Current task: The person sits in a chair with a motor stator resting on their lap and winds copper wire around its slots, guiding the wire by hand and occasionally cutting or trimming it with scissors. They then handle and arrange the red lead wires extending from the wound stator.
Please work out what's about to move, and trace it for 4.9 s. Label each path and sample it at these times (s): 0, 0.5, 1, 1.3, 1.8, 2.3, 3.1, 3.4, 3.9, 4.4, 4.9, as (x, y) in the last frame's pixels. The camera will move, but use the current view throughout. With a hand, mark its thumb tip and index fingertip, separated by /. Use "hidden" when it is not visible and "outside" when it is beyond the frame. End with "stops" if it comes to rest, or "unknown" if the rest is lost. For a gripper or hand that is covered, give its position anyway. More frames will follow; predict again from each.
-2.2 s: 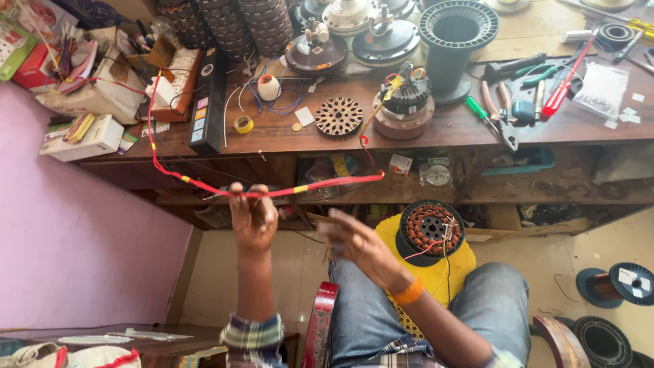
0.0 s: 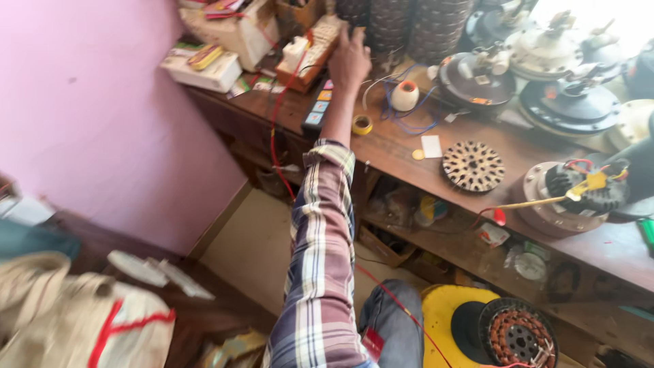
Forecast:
long red twin-lead test cable with yellow tape: hidden hidden (380, 309) outside outside (440, 354) (447, 360) (445, 359) (442, 326) (440, 312) (441, 310)
left hand: (374, 41)/(364, 25) (356, 32)/outside (395, 175)/(400, 170) outside outside (430, 339)/(442, 324) (440, 328)/(433, 321) (443, 344)/(445, 319) outside (428, 365)/outside outside

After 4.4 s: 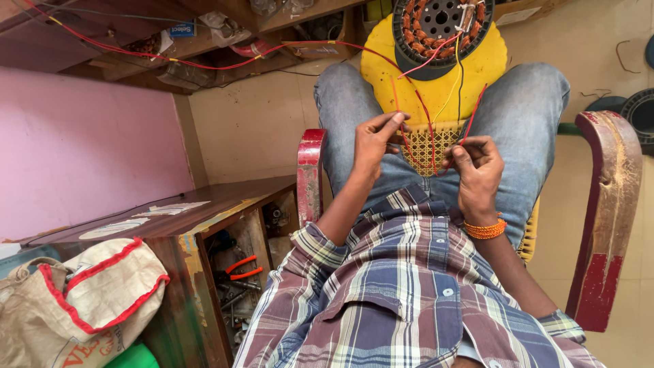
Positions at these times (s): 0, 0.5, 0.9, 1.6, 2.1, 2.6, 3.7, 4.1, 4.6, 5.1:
long red twin-lead test cable with yellow tape: (383, 58) (384, 55) (384, 55) (412, 90) (410, 87) (414, 89) (407, 75) (404, 71) (403, 69) (391, 62)
left hand: (399, 117)/(406, 117) (404, 125)/(409, 124) (391, 122)/(399, 122) (385, 120)/(391, 119) (383, 118)/(390, 118) stops
right hand: (458, 147)/(463, 144) (461, 151)/(464, 149) (460, 152)/(462, 150) (466, 169)/(469, 169) (463, 171)/(466, 171) (476, 180)/(480, 179) (515, 151)/(519, 143) (497, 99)/(498, 94) (483, 105)/(483, 99) (483, 100)/(485, 95)

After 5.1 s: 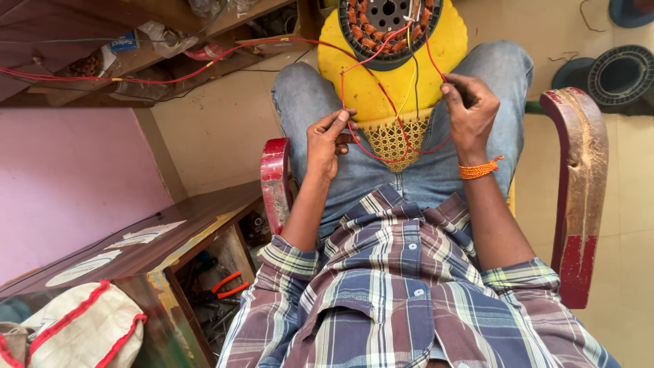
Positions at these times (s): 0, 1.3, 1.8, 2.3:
right hand: (446, 84)/(449, 78) (456, 75)/(454, 66) (454, 76)/(452, 67) (463, 73)/(460, 64)

